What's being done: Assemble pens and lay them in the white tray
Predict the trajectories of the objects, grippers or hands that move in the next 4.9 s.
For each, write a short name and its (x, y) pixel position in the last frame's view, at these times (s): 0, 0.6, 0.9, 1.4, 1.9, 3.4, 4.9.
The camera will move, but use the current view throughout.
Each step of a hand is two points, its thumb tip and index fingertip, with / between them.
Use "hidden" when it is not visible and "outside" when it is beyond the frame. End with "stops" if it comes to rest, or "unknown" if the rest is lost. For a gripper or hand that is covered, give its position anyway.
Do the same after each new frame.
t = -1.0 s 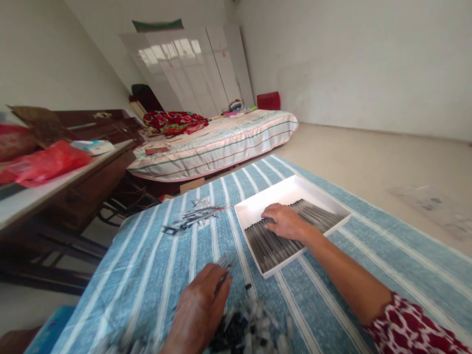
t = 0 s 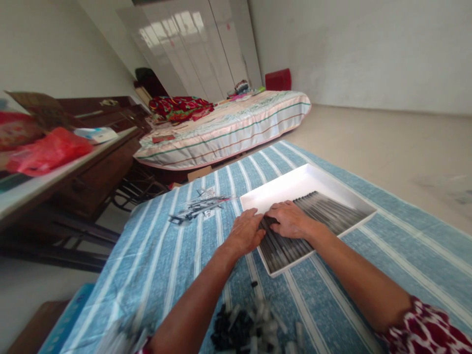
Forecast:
white rectangular tray: (308, 215) (308, 215) (308, 215) (308, 215) (308, 215) (303, 217) (297, 216)
left hand: (262, 232)/(263, 218) (272, 235)/(263, 219) (273, 236)/(268, 219) (273, 236)/(269, 219) (266, 239)/(266, 224) (301, 221)/(288, 200) (334, 232)/(337, 220)
right hand: (272, 226)/(267, 220) (272, 226)/(268, 219) (272, 228)/(267, 219) (270, 226)/(267, 218) (270, 219)/(274, 207) (303, 172)/(301, 176) (320, 168)/(318, 177)

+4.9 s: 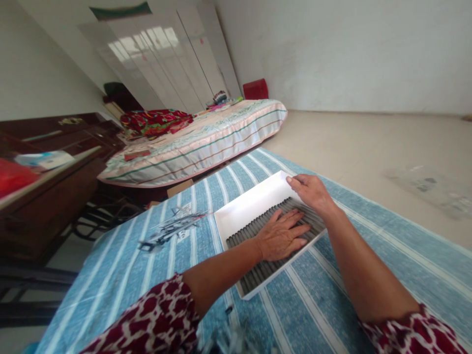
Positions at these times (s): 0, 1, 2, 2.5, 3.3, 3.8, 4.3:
left hand: (307, 242)/(311, 229) (253, 228)/(254, 211) outside outside outside outside outside

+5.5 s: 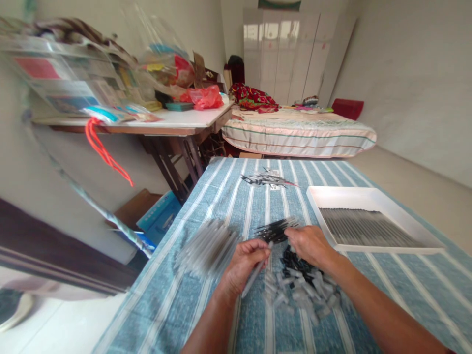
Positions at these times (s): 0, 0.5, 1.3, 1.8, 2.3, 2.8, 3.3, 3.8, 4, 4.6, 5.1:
translucent grey pen barrel: (255, 272) (253, 273) (263, 266) (261, 269) (262, 265) (263, 266) (266, 264) (264, 259) stops
thin black ink refill: hidden hidden hidden hidden hidden (291, 230) (285, 242) (285, 246) (284, 248) (278, 251) hidden
left hand: (271, 251)/(270, 253) (272, 254)/(271, 254) (274, 252)/(273, 253) (272, 249)/(275, 239) (273, 251)/(278, 240) (274, 252)/(277, 242) (276, 253)/(279, 244) (278, 256)/(280, 247) (279, 258)/(282, 249) (278, 251)/(280, 251) (279, 252)/(280, 254)
right hand: (292, 237)/(291, 240) (299, 234)/(298, 236) (296, 237)/(289, 233) (297, 237)/(295, 240) (301, 233)/(298, 232) (300, 238)/(298, 237) (295, 245)/(293, 249) (293, 247)/(289, 248) (288, 251)/(288, 249) (280, 255)/(277, 253) (284, 252)/(277, 257)

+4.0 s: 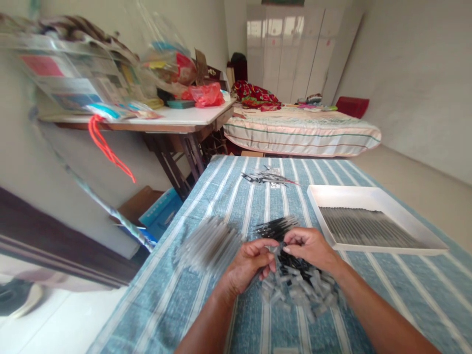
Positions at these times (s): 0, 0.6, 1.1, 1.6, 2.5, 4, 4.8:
left hand: (276, 255)/(280, 247) (275, 249)/(277, 249) (276, 250)/(278, 251) (272, 248)/(276, 244) (277, 253)/(276, 254) (281, 260)/(278, 261) (282, 261)/(279, 263)
right hand: (285, 249)/(285, 247) (278, 253)/(275, 250) (281, 249)/(274, 255) (281, 244)/(279, 243) (276, 249)/(275, 250) (276, 250)/(284, 260) (276, 252)/(284, 261)

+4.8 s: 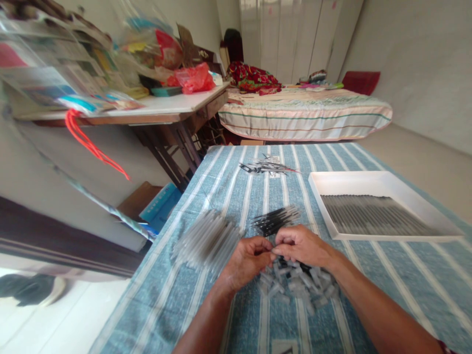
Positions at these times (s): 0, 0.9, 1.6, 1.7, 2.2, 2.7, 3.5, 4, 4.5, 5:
translucent grey pen barrel: (259, 255) (265, 256) (258, 256) (259, 257) (271, 255) (268, 255) (255, 235) (250, 233) (250, 231) (254, 232)
translucent pen cap: hidden hidden (293, 241) (293, 240) (288, 226) (285, 228) (284, 234) (282, 236) stops
left hand: (279, 256)/(276, 258) (277, 257)/(278, 261) (273, 248)/(268, 252) (274, 249)/(269, 252) (279, 259)/(275, 260) (279, 257)/(276, 259) (263, 237)/(258, 242) (246, 228)/(239, 228) (244, 227)/(239, 227) (248, 228)/(244, 229)
right hand: (273, 247)/(281, 255) (277, 235)/(291, 247) (294, 245)/(299, 244) (295, 244)/(298, 245) (287, 231)/(288, 229) (282, 234)/(281, 232) (284, 235)/(285, 231) (281, 239)/(282, 236) (282, 237)/(283, 233) (278, 237)/(282, 234)

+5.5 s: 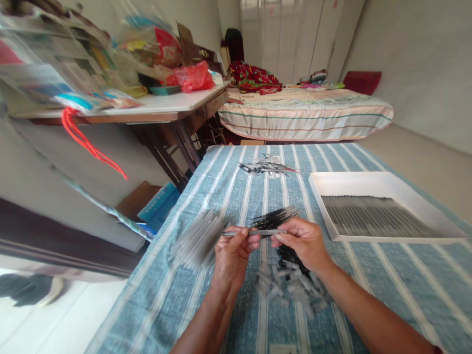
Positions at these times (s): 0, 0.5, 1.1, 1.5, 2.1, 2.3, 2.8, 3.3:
translucent grey pen barrel: (252, 233) (254, 228) (283, 216) (381, 197) (396, 206) (398, 206) (398, 209) hidden
translucent pen cap: (280, 232) (283, 231) (302, 226) hidden hidden hidden hidden hidden
left hand: (248, 230)/(243, 231) (251, 227)/(248, 226) (268, 232)/(266, 231) (266, 231)/(264, 235) (266, 232)/(262, 234) (266, 233)/(262, 235) (266, 234)/(262, 237) (244, 231)/(243, 232)
right hand: (277, 236)/(281, 234) (271, 234)/(273, 236) (295, 226)/(297, 229) (386, 206)/(384, 208) (395, 210)/(394, 213) (396, 210)/(397, 215) (398, 213)/(399, 218) (381, 212)/(382, 216)

